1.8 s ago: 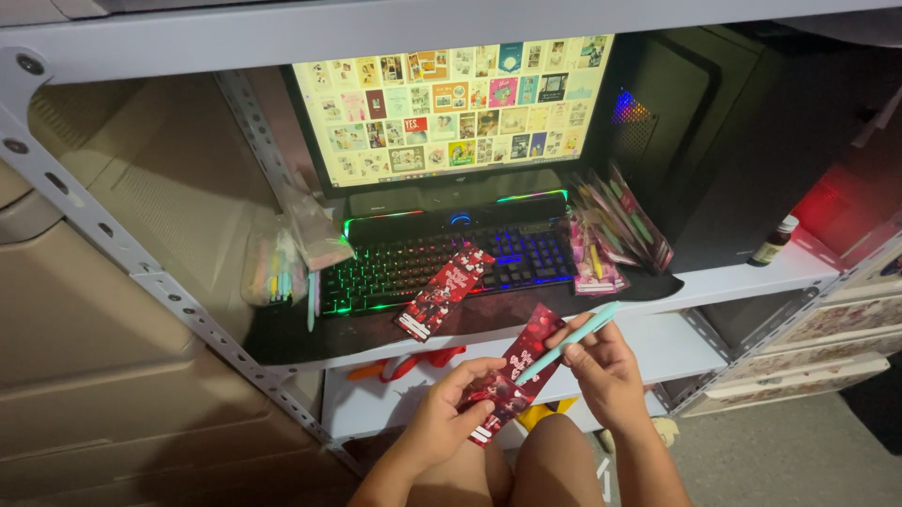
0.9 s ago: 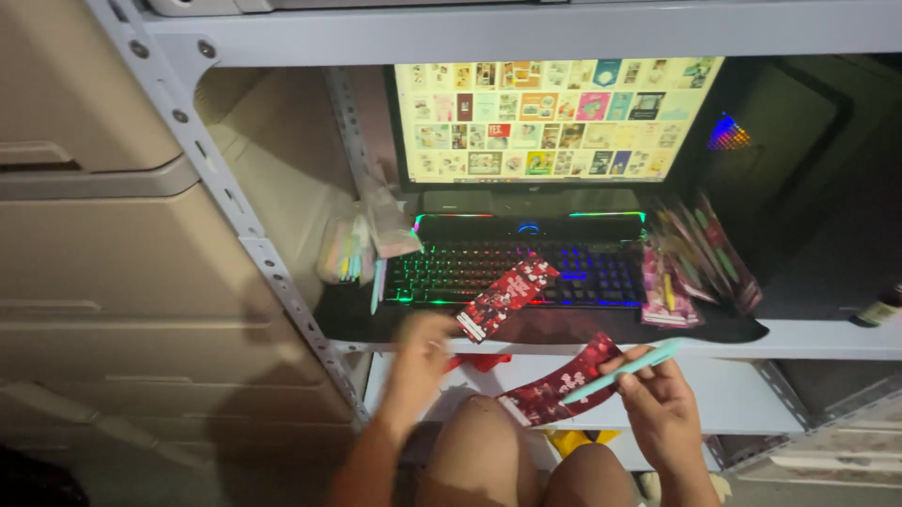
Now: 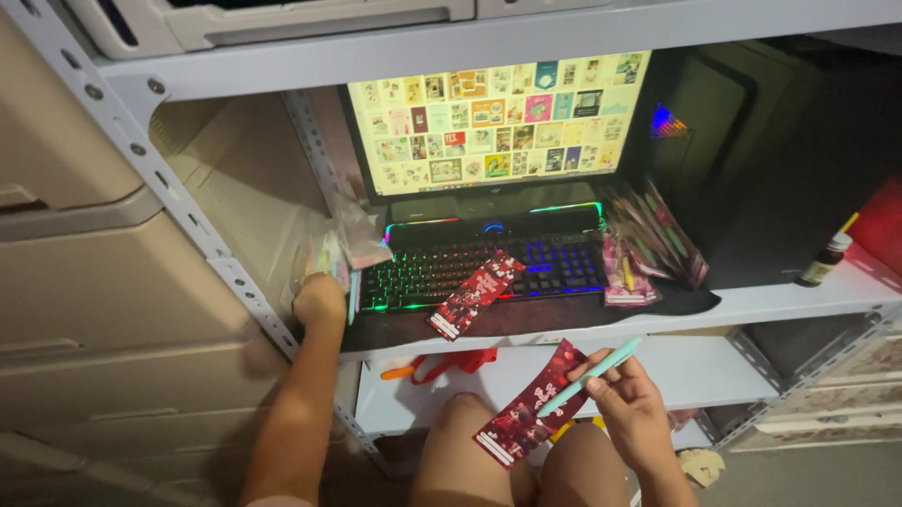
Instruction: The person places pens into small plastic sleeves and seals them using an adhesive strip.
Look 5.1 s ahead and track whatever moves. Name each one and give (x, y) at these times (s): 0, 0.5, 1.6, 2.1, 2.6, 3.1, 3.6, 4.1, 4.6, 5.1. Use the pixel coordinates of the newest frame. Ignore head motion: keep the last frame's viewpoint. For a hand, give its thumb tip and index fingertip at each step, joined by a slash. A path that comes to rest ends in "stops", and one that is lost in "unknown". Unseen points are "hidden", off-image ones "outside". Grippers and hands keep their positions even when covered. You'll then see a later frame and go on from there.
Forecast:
mint green pen: (589, 376) (558, 374) (517, 396) (495, 418) (400, 303) (305, 262) (317, 283) (317, 300) stops
pink pen: hidden hidden (466, 352) (490, 365) (495, 367) (519, 365) (522, 366) (518, 355) (570, 351) (584, 370)
red Valentine's card: (536, 406) (512, 406) (490, 435) (480, 453) (484, 454) (501, 448) (503, 448) (492, 442) (493, 405) (491, 396)
left hand: (322, 282)/(318, 289) (326, 290)/(327, 289) (422, 327)/(425, 324) (508, 373)/(487, 329) (411, 315)/(419, 307) (314, 271)/(303, 251) (322, 298)/(319, 295) (441, 365)/(419, 320) (490, 412)/(490, 359) (488, 407)/(493, 374)
right hand: (591, 385)/(588, 359) (559, 378)/(557, 356) (521, 405)/(514, 387) (500, 428)/(493, 411) (502, 426)/(493, 416) (520, 416)/(511, 405) (523, 416)/(514, 406) (520, 406)/(511, 399) (571, 389)/(585, 358) (558, 384)/(562, 362)

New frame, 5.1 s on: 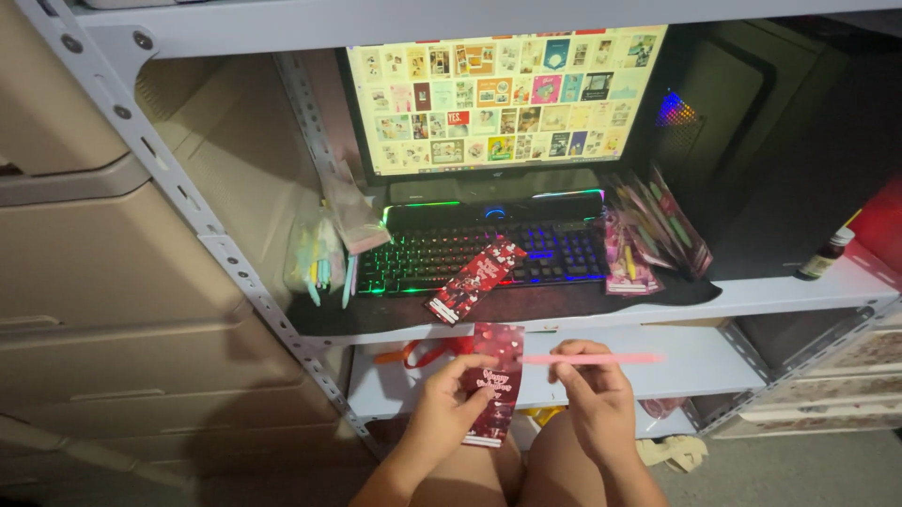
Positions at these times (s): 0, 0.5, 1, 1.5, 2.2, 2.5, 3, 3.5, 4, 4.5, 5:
pink pen: (589, 359) (573, 350) (572, 355) (567, 359) (557, 366) stops
red Valentine's card: (493, 384) (504, 385) (501, 415) (507, 416) (496, 436) (497, 433) (504, 426) (508, 423) stops
left hand: (490, 395)/(495, 362) (494, 400)/(506, 366) (499, 397)/(508, 363) (510, 399)/(516, 371) (514, 438)/(527, 386) (509, 437)/(523, 376) (508, 450)/(535, 369) (493, 428)/(535, 364) (493, 425)/(535, 363) (495, 423)/(533, 377) (494, 419)/(530, 378)
right hand: (562, 373)/(566, 351) (554, 366)/(551, 350) (552, 371)/(557, 340) (548, 380)/(562, 339) (541, 390)/(545, 360) (540, 392)/(541, 371) (577, 350)/(570, 327) (592, 332)/(574, 318) stops

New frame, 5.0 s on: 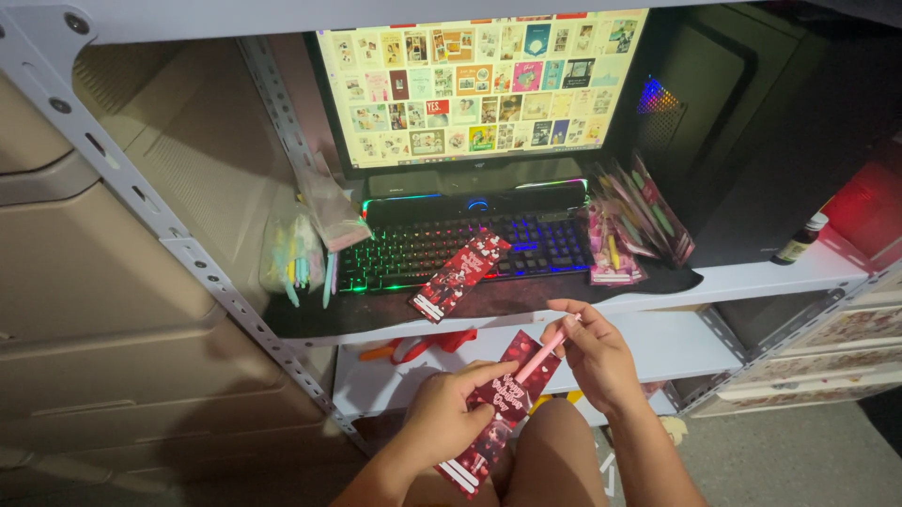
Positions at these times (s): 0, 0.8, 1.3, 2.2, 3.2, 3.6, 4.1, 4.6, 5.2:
pink pen: (538, 359) (538, 363) (536, 363) (517, 380) (515, 385) (532, 409) (541, 405) (537, 359) (516, 358)
red Valentine's card: (498, 413) (497, 418) (499, 416) (508, 403) (509, 404) (530, 412) (539, 406) (535, 366) (512, 365)
clear plastic sleeve: hidden hidden hidden hidden hidden hidden (333, 209) (337, 220) (364, 254)
left hand: (478, 414)/(513, 370) (480, 419)/(517, 376) (484, 414)/(515, 369) (505, 435)/(517, 353) (505, 430)/(509, 352) (357, 270)/(361, 265) (348, 236)/(345, 238) (336, 238)/(335, 239) (362, 265)/(371, 260)
right hand: (572, 318)/(552, 305) (569, 319)/(549, 308) (564, 326)/(558, 306) (548, 347)/(542, 326) (515, 386)/(508, 369) (538, 387)/(532, 382) (547, 384)/(542, 379) (541, 345)/(537, 337) (524, 335)/(519, 326)

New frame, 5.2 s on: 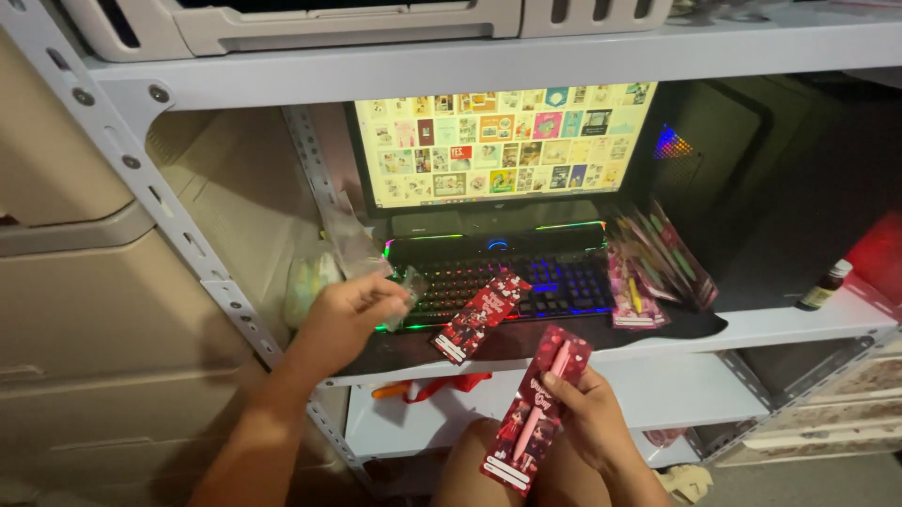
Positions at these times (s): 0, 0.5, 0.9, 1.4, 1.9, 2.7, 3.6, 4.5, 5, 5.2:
pink pen: (541, 403) (577, 349) (558, 419) (591, 386) (646, 347) (599, 323) (648, 328) (652, 335) (625, 329) (608, 333)
red Valentine's card: (537, 410) (568, 354) (555, 421) (588, 389) (641, 345) (595, 330) (645, 328) (649, 336) (625, 332) (606, 337)
clear plastic sleeve: (399, 296) (461, 329) (496, 463) (498, 409) (509, 393) (534, 407) (523, 405) (547, 423) (544, 426) (540, 432)
left hand: (397, 307)/(404, 302) (429, 326)/(440, 328) (471, 485)/(479, 488) (485, 382)/(491, 385) (504, 357)/(507, 359) (533, 381)/(527, 375) (518, 372)/(531, 373) (528, 394)/(532, 394) (552, 390)/(532, 388) (553, 400)/(530, 392)
right hand: (550, 380)/(545, 371) (592, 331)/(597, 326) (575, 396)/(567, 388) (620, 374)/(613, 365) (689, 350)/(691, 342) (637, 305)/(631, 289) (679, 317)/(704, 302) (692, 327)/(701, 316) (657, 315)/(673, 295) (633, 315)/(641, 296)

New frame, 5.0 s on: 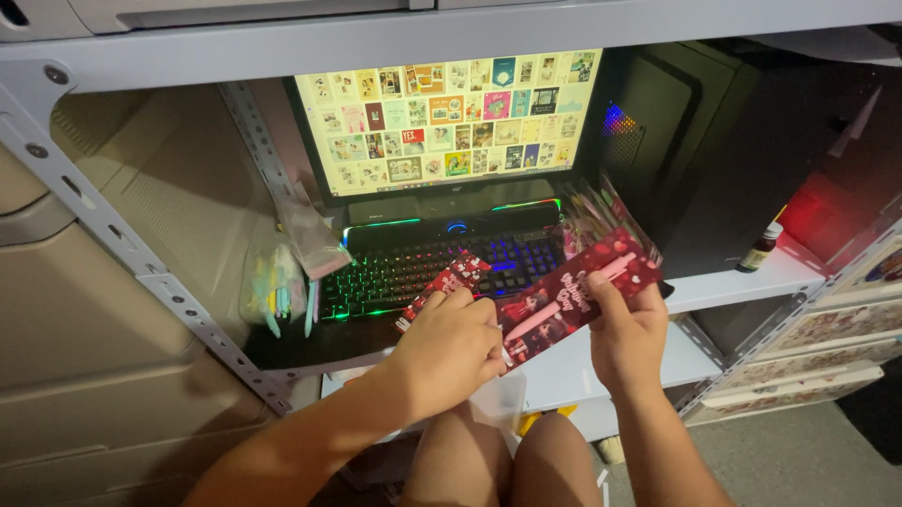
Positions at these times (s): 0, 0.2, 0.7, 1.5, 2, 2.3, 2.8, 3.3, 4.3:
pink pen: (569, 299) (554, 304) (544, 308) (530, 313) (517, 331) (511, 341) (494, 379) (495, 388) (489, 424)
red Valentine's card: (569, 301) (553, 308) (543, 315) (527, 329) (515, 345) (510, 353) (493, 382) (494, 394) (489, 426)
clear plastic sleeve: (496, 399) (494, 405) (497, 412) (507, 433) (499, 434) (494, 429) (483, 414) (491, 406) (491, 415)
left hand: (502, 364)/(483, 364) (504, 373)/(482, 368) (505, 371)/(485, 367) (514, 379)/(495, 370) (518, 375)/(492, 362) (517, 371)/(487, 353) (516, 351)/(484, 343) (506, 336)/(492, 331) (511, 315)/(479, 307)
right hand: (598, 283)/(612, 263) (576, 285)/(583, 266) (564, 277)/(562, 264) (542, 278)/(537, 268) (521, 296)/(517, 276) (531, 292)/(527, 252) (516, 324)/(510, 290) (529, 347)/(509, 336) (500, 370)/(498, 365)

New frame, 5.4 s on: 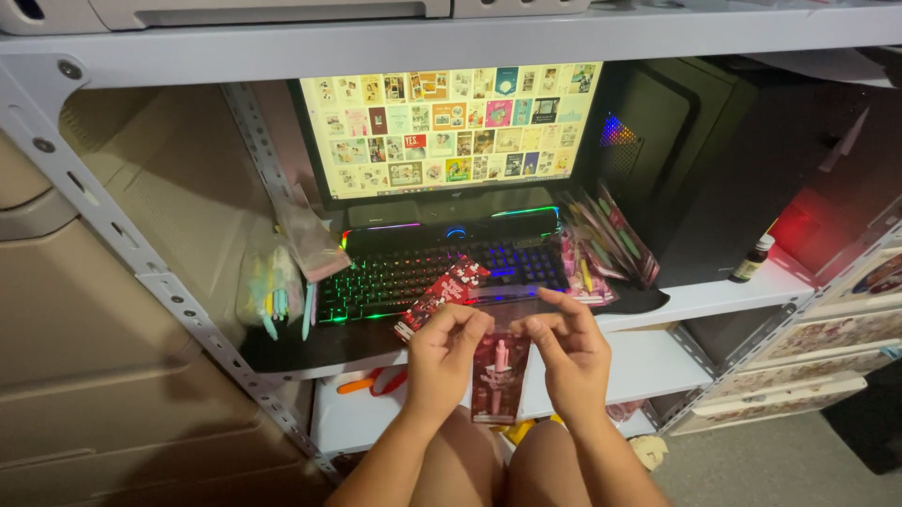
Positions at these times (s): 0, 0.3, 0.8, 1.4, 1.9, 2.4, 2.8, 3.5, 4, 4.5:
pink pen: (499, 377) (513, 386) (508, 401) hidden hidden hidden (519, 406) (520, 386) (515, 386) (501, 401)
red Valentine's card: (499, 377) (513, 392) (508, 404) (503, 412) (510, 420) (512, 417) (519, 406) (519, 388) (514, 389) (501, 403)
clear plastic sleeve: (500, 363) (513, 382) (508, 394) (505, 406) (511, 414) (512, 408) (517, 394) (516, 378) (511, 379) (502, 393)
thin adhesive backing strip: hidden hidden hidden hidden hidden (514, 353) (452, 332) hidden hidden hidden
left hand: (481, 323)/(488, 324) (484, 352)/(490, 351) (500, 354)/(508, 358) (508, 379)/(508, 375) (518, 381)/(512, 374) (499, 366)/(502, 356) (425, 315)/(442, 299) (288, 268)/(286, 247) (326, 316)/(294, 268) (484, 365)/(488, 363)
right hand: (531, 329)/(544, 293) (537, 345)/(536, 331) (517, 368)/(516, 367) (514, 380)/(516, 381) (519, 384)/(518, 382) (517, 383)/(515, 385) (534, 365)/(533, 367) (528, 350)/(529, 351) (527, 350)/(525, 350) (539, 347)/(536, 337)

